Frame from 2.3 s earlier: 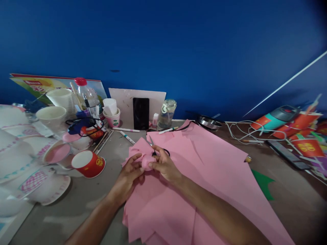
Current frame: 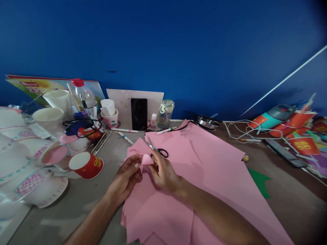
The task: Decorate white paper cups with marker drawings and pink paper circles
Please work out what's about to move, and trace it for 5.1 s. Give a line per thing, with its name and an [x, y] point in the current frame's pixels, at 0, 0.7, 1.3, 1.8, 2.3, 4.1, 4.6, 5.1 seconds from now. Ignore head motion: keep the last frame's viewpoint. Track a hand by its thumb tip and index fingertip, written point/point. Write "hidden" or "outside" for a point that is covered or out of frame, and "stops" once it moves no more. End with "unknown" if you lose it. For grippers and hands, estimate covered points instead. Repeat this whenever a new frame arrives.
pink paper circle: [147, 160] [140, 161] [143, 161] [135, 160] [139, 171] [147, 174] stops
white and pink glue stick: [153, 121] [153, 121] [153, 121] [153, 121] [153, 121] [162, 139] [160, 156] [158, 156]
left hand: [141, 163]/[140, 156] [142, 167]/[140, 164] [137, 161]/[135, 161] [134, 158]/[135, 160] [138, 164]/[135, 154] [138, 172]/[144, 170] [142, 177]/[145, 170] [143, 177]/[145, 170]
right hand: [150, 167]/[148, 150] [156, 166]/[150, 155] [149, 162]/[145, 159] [145, 175]/[137, 172] [161, 148]/[157, 141] [162, 136]/[159, 140] [167, 159]/[160, 146] [164, 167]/[162, 152]

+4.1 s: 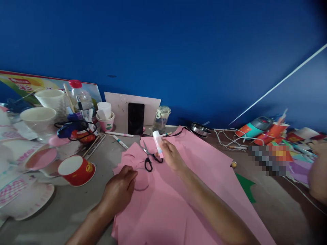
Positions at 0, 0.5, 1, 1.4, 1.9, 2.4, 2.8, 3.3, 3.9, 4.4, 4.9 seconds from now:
white and pink glue stick: [158, 144] [158, 161] [157, 161] [155, 170] [153, 177] stops
left hand: [133, 178]/[138, 176] [136, 184]/[139, 176] [137, 184]/[140, 176] [137, 186]/[139, 176] [138, 186]/[140, 174] [136, 180]/[145, 172] [138, 183]/[143, 163] stops
right hand: [158, 141]/[155, 145] [164, 164]/[156, 151] [160, 172]/[159, 157] [159, 168]/[155, 167] [151, 178]/[151, 176] [151, 181]/[150, 176] [153, 182]/[150, 179] [154, 178]/[153, 176] [153, 181]/[152, 178] [152, 183]/[151, 180] [153, 180]/[152, 178]

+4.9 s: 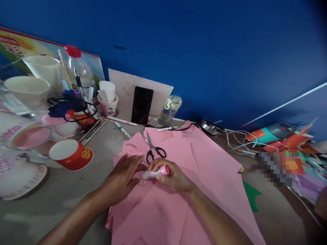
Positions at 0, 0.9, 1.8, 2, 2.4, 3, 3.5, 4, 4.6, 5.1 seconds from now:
pink paper circle: [141, 174] [141, 174] [141, 174] [141, 174] [141, 174] [141, 174] [142, 170] [141, 169] [141, 168] [143, 161]
white and pink glue stick: [155, 173] [155, 172] [159, 168] [170, 149] [174, 146] [176, 148] [164, 131] [154, 116] [159, 120] [159, 120]
left hand: [135, 175]/[146, 156] [135, 175]/[145, 159] [135, 175]/[144, 159] [135, 174]/[146, 162] [135, 167]/[139, 159] [135, 170]/[136, 162] [132, 167]/[134, 170] [131, 166]/[132, 171] [133, 164]/[132, 166] [140, 165]/[136, 165]
right hand: [155, 177]/[154, 174] [155, 176]/[154, 173] [163, 168]/[161, 164] [173, 159]/[172, 151] [174, 151]/[174, 145] [177, 152]/[172, 145] [160, 136]/[161, 131] [152, 120]/[153, 119] [148, 156]/[146, 152] [150, 156]/[150, 159]

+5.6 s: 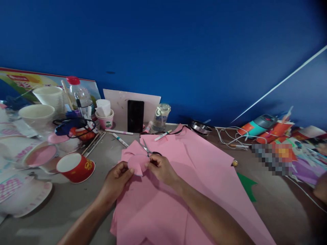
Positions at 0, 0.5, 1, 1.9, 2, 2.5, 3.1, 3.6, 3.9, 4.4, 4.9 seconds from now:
pink paper circle: [138, 165] [136, 164] [137, 167] [136, 167] [135, 167] [135, 167] [134, 166] [135, 167] [139, 169] [136, 181] [137, 174]
left hand: [137, 168]/[132, 171] [137, 167]/[132, 171] [136, 167]/[132, 170] [138, 169]/[133, 172] [137, 169]/[134, 173] [137, 169]/[134, 173] [137, 170]/[134, 174] [137, 170]/[135, 174] [138, 172]/[137, 176] [125, 176]/[133, 172] [128, 165]/[128, 161]
right hand: [146, 164]/[149, 168] [143, 164]/[145, 169] [141, 167]/[139, 169] [139, 167]/[134, 173] [139, 167]/[135, 173] [139, 169]/[141, 171] [138, 171]/[140, 170] [138, 174]/[138, 169] [142, 170]/[141, 173] [145, 166]/[139, 166] [144, 170]/[142, 157]

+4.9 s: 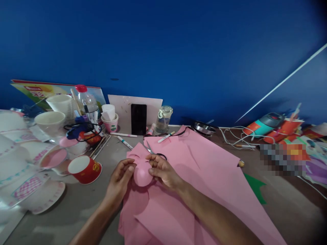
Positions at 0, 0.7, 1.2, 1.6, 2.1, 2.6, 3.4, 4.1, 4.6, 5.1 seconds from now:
pink paper circle: [143, 174] [149, 164] [150, 161] [150, 165] stops
white paper cup: [51, 123] [51, 123] [51, 123] [51, 123] [51, 123] [51, 123] [51, 123] [47, 102] [43, 84] [153, 153]
left hand: [135, 166]/[134, 162] [131, 165]/[130, 174] [132, 167]/[133, 169] [133, 168]/[135, 169] [132, 167]/[135, 169] [129, 167]/[134, 172] [65, 106]/[63, 99] unknown
right hand: [149, 170]/[148, 158] [153, 162]/[153, 153] [156, 157]/[155, 151] [154, 162]/[152, 154] [158, 158]/[156, 150] [163, 156]/[160, 150] [163, 156]/[159, 153] [158, 158]/[154, 154] [161, 156]/[157, 153] [166, 165]/[160, 146]

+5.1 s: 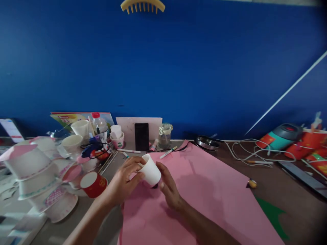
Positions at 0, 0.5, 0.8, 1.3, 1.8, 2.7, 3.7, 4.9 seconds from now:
white paper cup: [150, 171] [148, 172] [149, 181] [150, 190] [136, 176] [138, 181] [144, 190] [145, 198]
white marker with teal band: [126, 155] [126, 155] [126, 155] [126, 155] [126, 155] [126, 155] [134, 143] [158, 171]
left hand: [144, 171]/[145, 175] [141, 178]/[140, 161] [136, 181]/[140, 164] [152, 200]/[157, 186] [130, 178]/[139, 179] [137, 181]/[142, 177] [146, 195]/[151, 183] [137, 195]/[149, 189]
right hand: [160, 183]/[157, 164] [152, 182]/[154, 168] [157, 183]/[157, 164] [150, 186]/[152, 171] [162, 170]/[160, 167] [159, 162]/[156, 162] [135, 145]/[135, 146] [155, 179]/[156, 180]

